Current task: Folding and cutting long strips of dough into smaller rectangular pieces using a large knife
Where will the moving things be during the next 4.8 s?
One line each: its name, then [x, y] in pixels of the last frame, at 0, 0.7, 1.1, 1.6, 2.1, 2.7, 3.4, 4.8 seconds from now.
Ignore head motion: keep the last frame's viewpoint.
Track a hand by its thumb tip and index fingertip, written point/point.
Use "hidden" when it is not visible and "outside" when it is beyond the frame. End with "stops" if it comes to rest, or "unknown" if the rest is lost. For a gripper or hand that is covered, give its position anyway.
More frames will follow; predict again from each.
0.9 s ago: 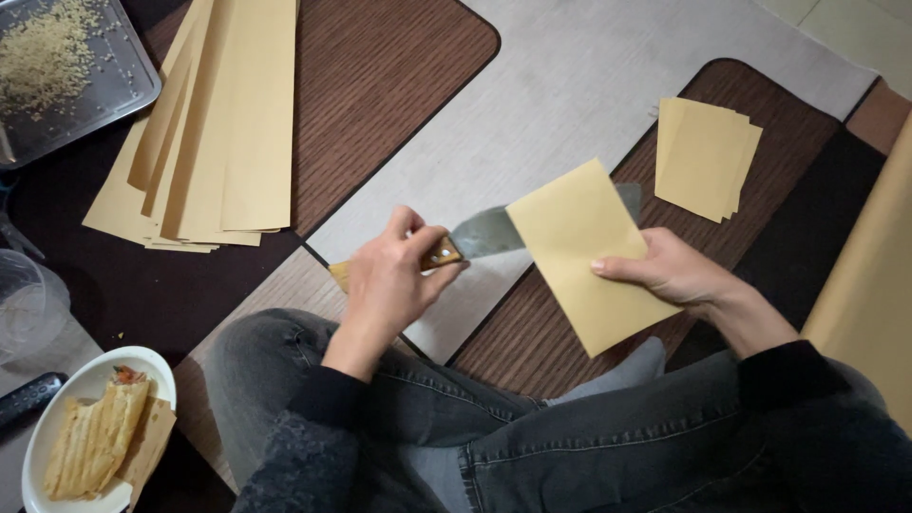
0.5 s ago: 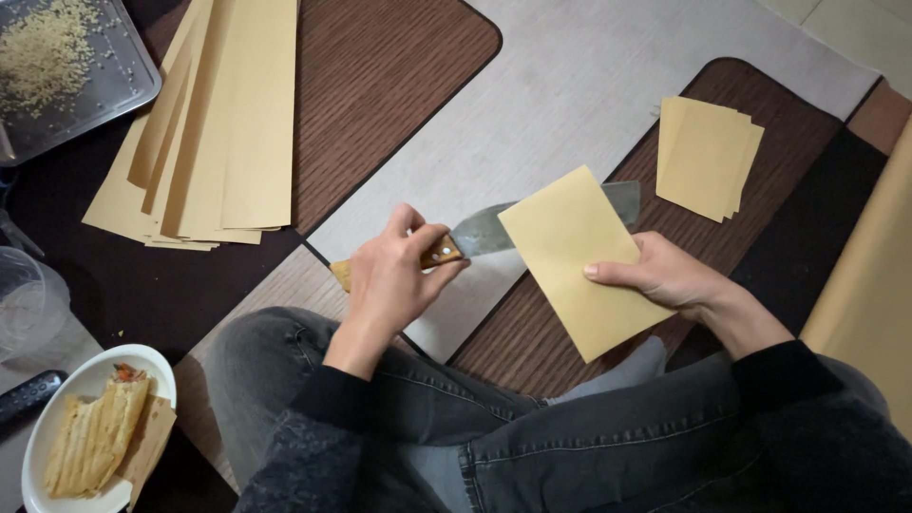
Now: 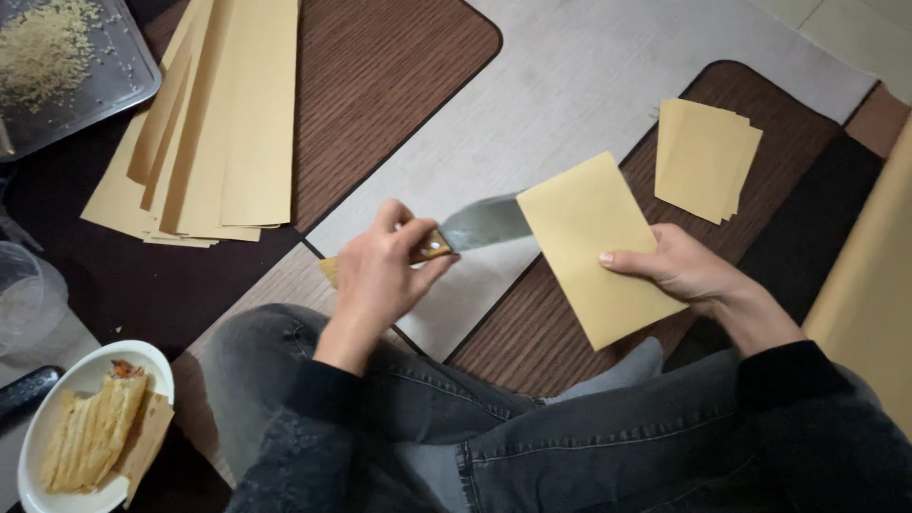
large knife with wooden handle: [472, 228] [476, 228] [485, 234] stops
folded yellow rectangular sheet: [600, 249] [589, 260] [585, 265] [585, 272] [592, 266] [584, 273] [575, 285] [577, 292]
left hand: [446, 259]/[434, 233] [450, 262]/[437, 233] [457, 268]/[448, 240] [465, 269]/[455, 238] [460, 268]/[450, 238] [459, 265]/[450, 235] [475, 275]/[465, 244] [463, 267]/[453, 238]
right hand: [603, 265]/[617, 268] [591, 276]/[608, 280] [588, 281]/[603, 281] [587, 288]/[604, 290] [594, 282]/[612, 283] [588, 289]/[606, 291] [576, 300]/[594, 301] [582, 306]/[602, 307]

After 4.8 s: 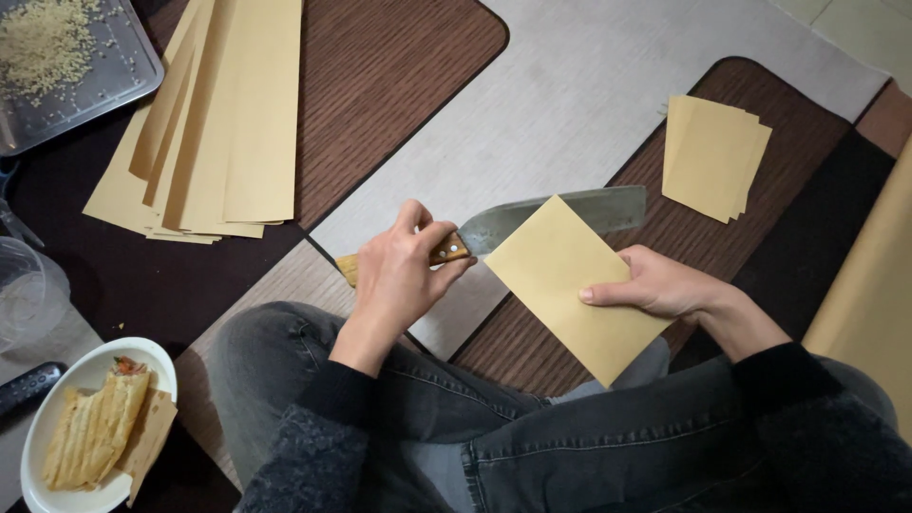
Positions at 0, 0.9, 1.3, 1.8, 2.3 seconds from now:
large knife with wooden handle: [490, 231] [444, 193] [408, 204] [410, 219] [410, 219]
folded yellow rectangular sheet: [579, 289] [578, 278] [588, 242] [591, 234] [547, 284]
left hand: [464, 265]/[454, 235] [432, 237]/[410, 216] [403, 241]/[387, 231] [470, 258]/[452, 226] [502, 270]/[494, 265]
right hand: [584, 304]/[604, 305] [580, 293]/[599, 296] [586, 259]/[602, 266] [592, 253]/[599, 263] [547, 303]/[560, 308]

